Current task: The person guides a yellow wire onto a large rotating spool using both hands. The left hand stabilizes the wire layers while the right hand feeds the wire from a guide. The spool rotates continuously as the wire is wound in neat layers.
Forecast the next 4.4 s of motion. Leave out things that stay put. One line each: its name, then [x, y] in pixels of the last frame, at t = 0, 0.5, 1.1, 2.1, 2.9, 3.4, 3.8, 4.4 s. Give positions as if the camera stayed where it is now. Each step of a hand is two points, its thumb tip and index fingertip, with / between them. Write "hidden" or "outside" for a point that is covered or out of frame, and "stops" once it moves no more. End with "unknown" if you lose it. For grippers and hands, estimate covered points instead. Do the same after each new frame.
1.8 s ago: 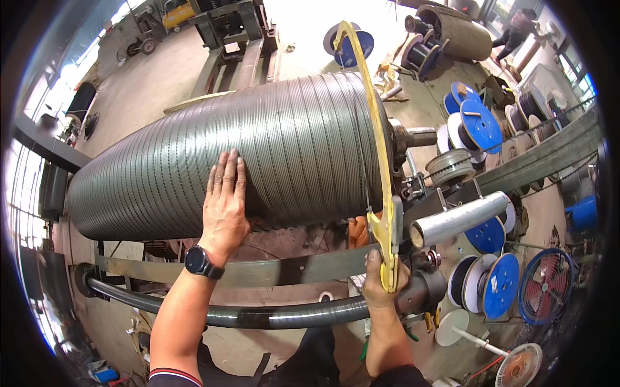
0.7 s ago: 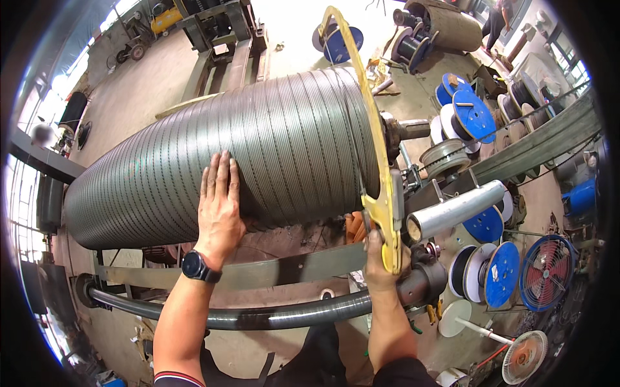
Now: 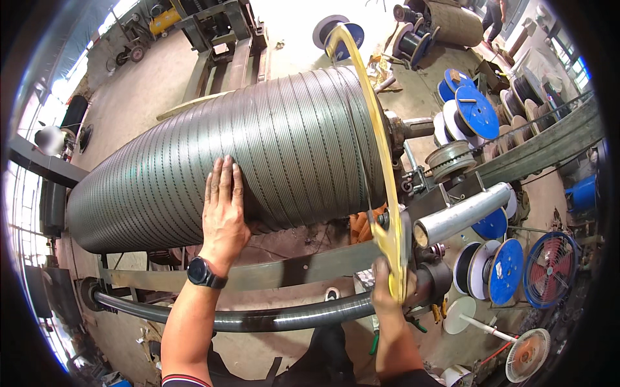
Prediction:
yellow hacksaw: [386, 164] [380, 140] [392, 178] [376, 147] [378, 150] [381, 173] [381, 166] [373, 132]
left hand: [248, 216]/[234, 165] [245, 217]/[232, 165] [246, 217]/[232, 166] [237, 213]/[225, 144] [235, 206]/[225, 140] stops
right hand: [375, 266]/[379, 264] [375, 242]/[377, 238] [380, 274]/[377, 273] [376, 247]/[380, 247] [375, 255]/[379, 251] [373, 274]/[379, 270] [373, 261]/[380, 256] [366, 233]/[375, 231]

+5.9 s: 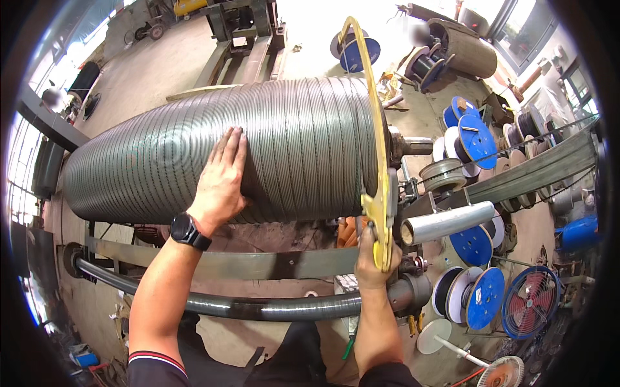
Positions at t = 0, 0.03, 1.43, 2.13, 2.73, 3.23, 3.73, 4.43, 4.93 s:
yellow hacksaw: [381, 145] [380, 142] [385, 181] [385, 180] [376, 141] [378, 160] [381, 177] [380, 176] [380, 164]
right hand: [364, 239]/[371, 234] [365, 230]/[371, 226] [363, 277]/[369, 271] [364, 271]/[369, 268] [361, 228]/[366, 225] [362, 251]/[365, 246] [363, 268]/[370, 263] [362, 269]/[366, 263] [363, 260]/[369, 252]

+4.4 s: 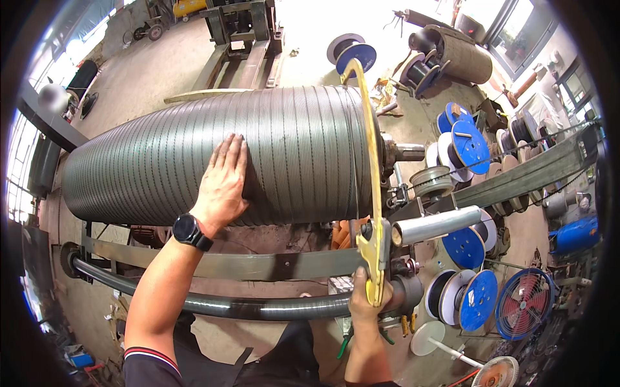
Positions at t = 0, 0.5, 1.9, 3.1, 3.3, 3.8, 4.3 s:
yellow hacksaw: [376, 182] [376, 171] [371, 177] [382, 186] [385, 153] [378, 183] [379, 169]
right hand: [357, 270]/[361, 264] [358, 262]/[364, 254] [357, 264]/[360, 266] [356, 276]/[362, 274] [364, 251]/[365, 254] [354, 275]/[361, 276] [355, 258]/[360, 260]

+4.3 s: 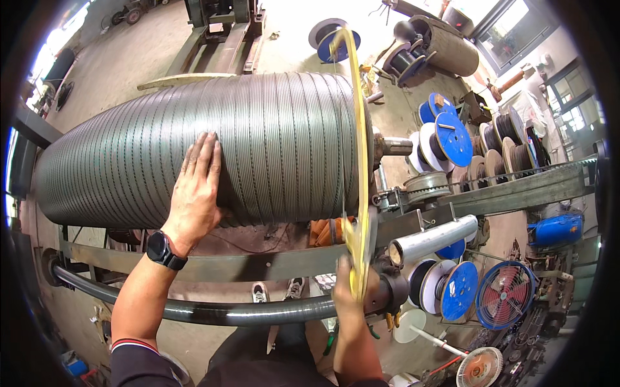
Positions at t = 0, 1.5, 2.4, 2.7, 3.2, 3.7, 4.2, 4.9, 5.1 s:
yellow hacksaw: [363, 164] [366, 159] [363, 156] [362, 147] [360, 168] [364, 175] [361, 165] stops
right hand: [339, 260]/[344, 261] [340, 264]/[346, 265] [349, 261]/[348, 261] [344, 243]/[344, 243] [336, 265]/[345, 264] [343, 270]/[347, 270] [346, 261]/[345, 264] [339, 259]/[343, 265] [341, 261]/[346, 266]

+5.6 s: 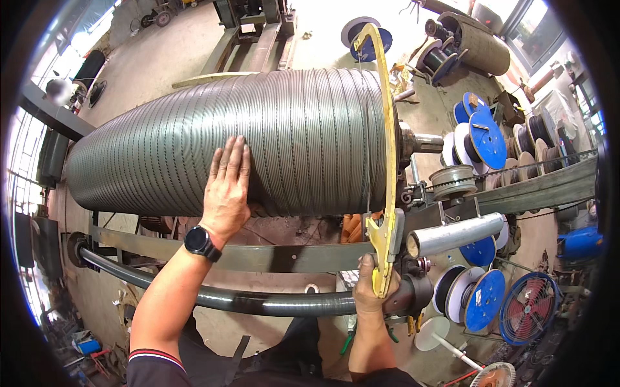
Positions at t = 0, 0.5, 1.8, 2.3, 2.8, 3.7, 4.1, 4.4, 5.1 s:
yellow hacksaw: [391, 161] [388, 167] [388, 154] [354, 155] [368, 176] [403, 148] [394, 154] [400, 172] [396, 181]
left hand: [240, 192]/[245, 146] [236, 194]/[244, 150] [241, 193]/[247, 149] [248, 199]/[241, 150] [238, 194]/[237, 149] [238, 193]/[249, 148] [239, 193]/[248, 148] [251, 200]/[242, 138] [245, 192]/[243, 136]
right hand: [362, 260]/[369, 261] [366, 262]/[367, 262] [360, 243]/[370, 241] [347, 248]/[354, 252] [354, 271]/[360, 272] [370, 242]/[372, 240] [366, 247]/[365, 249] [371, 268]/[369, 270] [360, 279]/[365, 278]

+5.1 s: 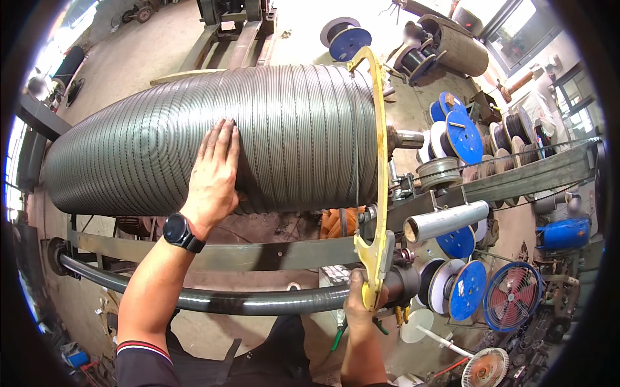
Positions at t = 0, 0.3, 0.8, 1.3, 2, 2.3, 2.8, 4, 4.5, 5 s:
yellow hacksaw: [383, 177] [388, 151] [388, 173] [382, 149] [384, 154] [383, 169] [382, 167] [381, 158] [376, 144] [380, 171]
right hand: [351, 273]/[356, 272] [355, 247]/[360, 247] [355, 264]/[357, 262] [357, 242]/[360, 244] [357, 250]/[359, 251] [354, 258]/[358, 261] [358, 256]/[358, 259] [356, 249]/[358, 248] [352, 240]/[358, 238] [354, 262]/[359, 262]

